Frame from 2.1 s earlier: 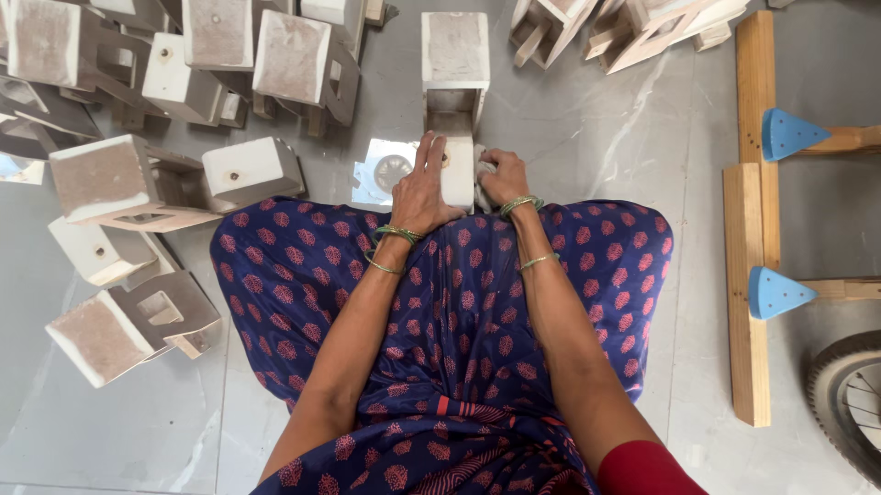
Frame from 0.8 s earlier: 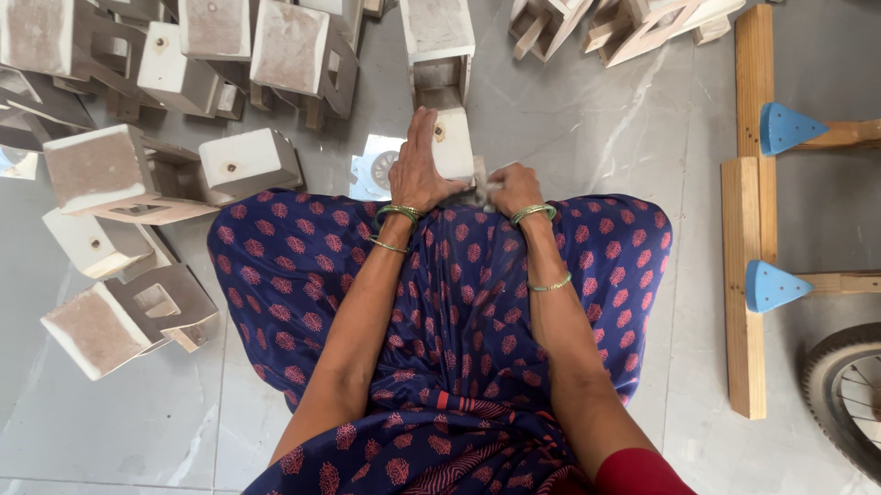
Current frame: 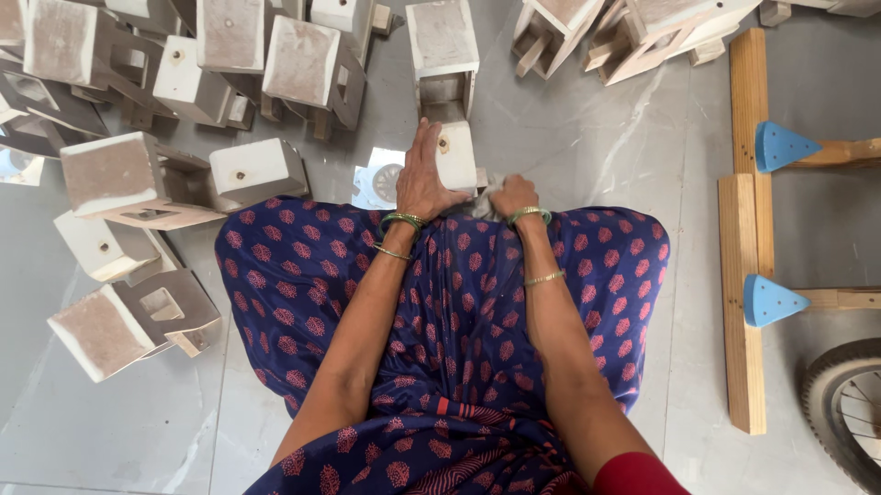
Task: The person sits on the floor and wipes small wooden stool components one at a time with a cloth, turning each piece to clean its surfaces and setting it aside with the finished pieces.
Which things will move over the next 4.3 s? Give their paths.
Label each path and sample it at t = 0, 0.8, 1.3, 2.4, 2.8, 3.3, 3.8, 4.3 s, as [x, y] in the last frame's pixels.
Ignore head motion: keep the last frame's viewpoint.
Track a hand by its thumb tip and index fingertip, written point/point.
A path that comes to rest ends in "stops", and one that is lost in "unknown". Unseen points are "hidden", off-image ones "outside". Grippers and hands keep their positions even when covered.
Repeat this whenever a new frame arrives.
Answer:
white wooden piece with cab and block: [446, 99] [476, 140] [452, 153] [451, 152] [450, 151] stops
grey wiping cloth: [485, 202] [546, 144] [534, 156] [543, 142] [537, 177] [525, 197] [519, 203] [527, 186]
left hand: [468, 201]/[435, 120] [482, 225]/[483, 169] [467, 173]/[456, 157] [444, 125]/[421, 100] [441, 126]/[420, 102] [442, 124]/[421, 100] [442, 125]/[421, 100] [437, 121]/[415, 97]
right hand: [491, 190]/[501, 189] [559, 153]/[562, 140] [539, 174]/[543, 151] [546, 144]/[551, 123] [539, 166]/[546, 152] [548, 170]/[548, 171] [540, 176]/[538, 174] [537, 144]/[521, 141]

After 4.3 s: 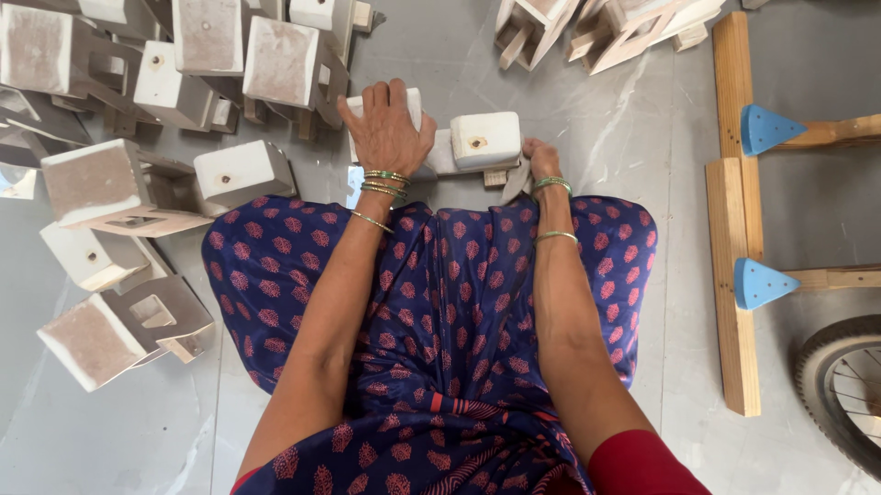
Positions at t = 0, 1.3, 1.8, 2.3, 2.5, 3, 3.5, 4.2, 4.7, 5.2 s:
grey wiping cloth: [518, 179] [449, 168] [493, 148] [493, 151] [485, 153] [479, 159] [483, 99] [455, 105] [451, 160] [450, 165]
right hand: [526, 136]/[510, 134] [458, 178]/[456, 157] [492, 155]/[503, 145] [494, 164]/[509, 137] [485, 165]/[492, 145] [484, 175]/[490, 148] [482, 119]/[484, 81] [449, 131]/[442, 107] [439, 142]/[439, 133] [431, 129]/[437, 124]

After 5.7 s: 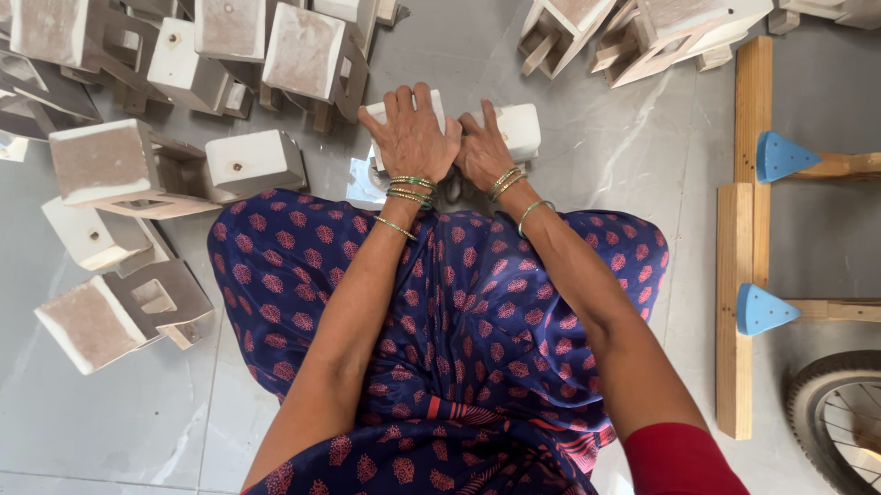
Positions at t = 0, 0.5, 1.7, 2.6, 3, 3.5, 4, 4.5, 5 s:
white wooden piece with cab and block: [453, 139] [453, 138] [502, 151] stops
grey wiping cloth: [458, 179] [460, 178] [447, 123] [443, 154] [424, 132] [485, 89] [461, 105] [472, 110] [479, 170]
left hand: [451, 121]/[422, 95] [451, 122]/[422, 96] [444, 175]/[438, 150] [434, 170]/[430, 149] [442, 164]/[435, 152] [445, 171]/[442, 153] [443, 175]/[442, 155] [449, 173]/[445, 151] [447, 170]/[447, 160]
right hand: [451, 150]/[457, 149] [445, 141]/[444, 133] [460, 134]/[458, 100] [460, 166]/[454, 135] [434, 142]/[431, 113] [530, 83]/[527, 50] [472, 137]/[463, 87] [486, 140]/[477, 96] [497, 184]/[495, 164]

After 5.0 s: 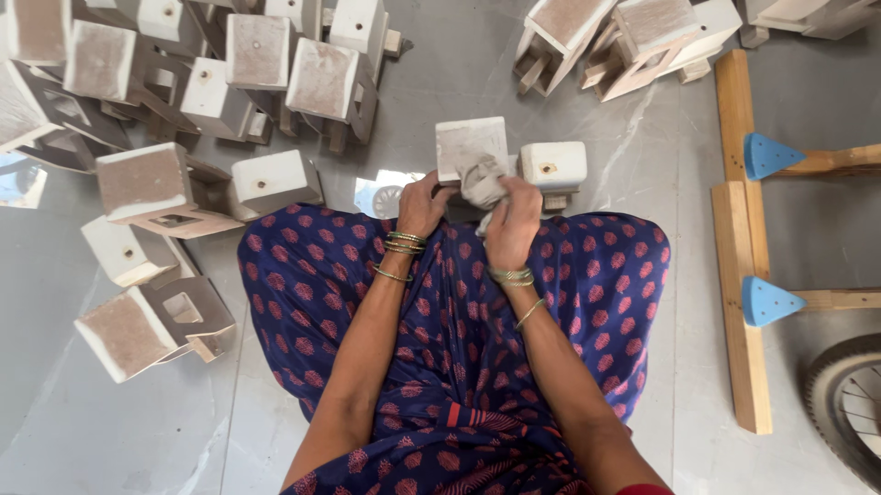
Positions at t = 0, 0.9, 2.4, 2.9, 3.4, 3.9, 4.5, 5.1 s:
white wooden piece with cab and block: [504, 162] [474, 120] stops
grey wiping cloth: [483, 184] [510, 134] [495, 172] [485, 204] [475, 212] [482, 203] [491, 197] [501, 161]
left hand: [451, 188]/[451, 179] [462, 195]/[445, 142] [454, 186]/[442, 151] stops
right hand: [501, 197]/[497, 178] [538, 148]/[543, 112] [502, 154]/[501, 125] [506, 172]/[505, 170] [482, 192]/[479, 188] [487, 183]/[487, 170] [507, 178]/[488, 161] [513, 161]/[516, 132]

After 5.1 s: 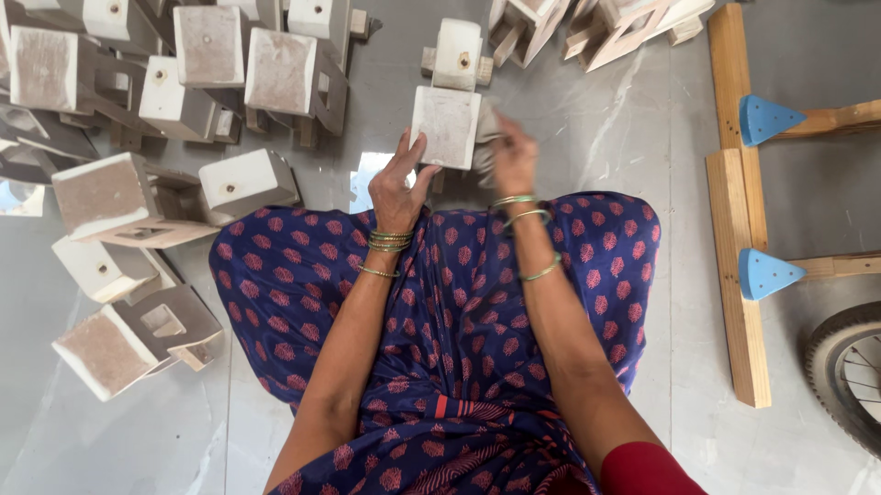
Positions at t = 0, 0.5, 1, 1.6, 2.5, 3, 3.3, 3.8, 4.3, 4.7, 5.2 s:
white wooden piece with cab and block: [450, 104] [448, 104] [450, 103] [451, 104] [458, 118] stops
grey wiping cloth: [487, 140] [494, 170] [469, 194] [490, 141] [458, 142] [453, 136] [438, 198] [480, 146] [443, 182] [438, 172] [431, 100]
left hand: [437, 169]/[421, 134] [438, 169]/[419, 133] [439, 169]/[421, 134] [442, 168]/[425, 136] [436, 171]/[431, 144] [438, 173]/[431, 150] [428, 173]/[425, 144] [418, 187]/[434, 183] [394, 177]/[439, 154] [437, 203]/[407, 165] [422, 111]/[405, 94]
right hand: [500, 140]/[501, 109] [502, 171]/[504, 151] [474, 164]/[477, 159] [494, 128]/[495, 102] [472, 170]/[447, 134] [453, 137]/[430, 101] [451, 198]/[432, 177] [512, 142]/[506, 121] [482, 187]/[481, 165] [464, 168]/[456, 160] [454, 116]/[460, 99]

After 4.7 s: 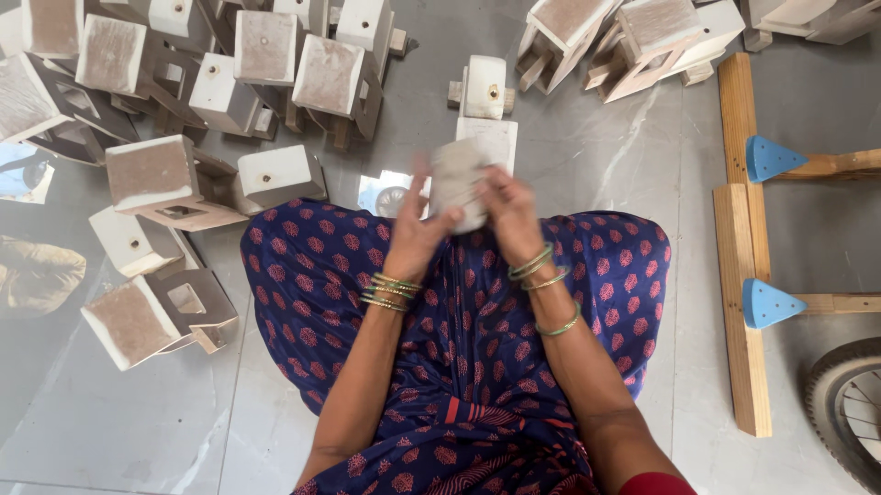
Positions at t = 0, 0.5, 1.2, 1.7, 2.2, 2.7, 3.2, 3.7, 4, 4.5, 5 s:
grey wiping cloth: [458, 184] [454, 119] [447, 158] [437, 168] [437, 174] [442, 150] [391, 146] [440, 151] [437, 147] [437, 129] [412, 153]
left hand: [455, 213]/[428, 176] [446, 128]/[430, 111] [432, 160]/[430, 161] [444, 170]/[434, 166] [441, 176]/[435, 176] [444, 161]/[443, 145] [395, 139]/[381, 136] [436, 154]/[443, 134] [435, 154]/[438, 134] [434, 153]/[432, 138] [426, 157]/[414, 158]
right hand: [483, 182]/[476, 174] [476, 135]/[483, 119] [474, 136]/[480, 121] [474, 136]/[481, 122] [475, 136]/[481, 123] [475, 136]/[483, 122] [467, 141]/[472, 128] stops

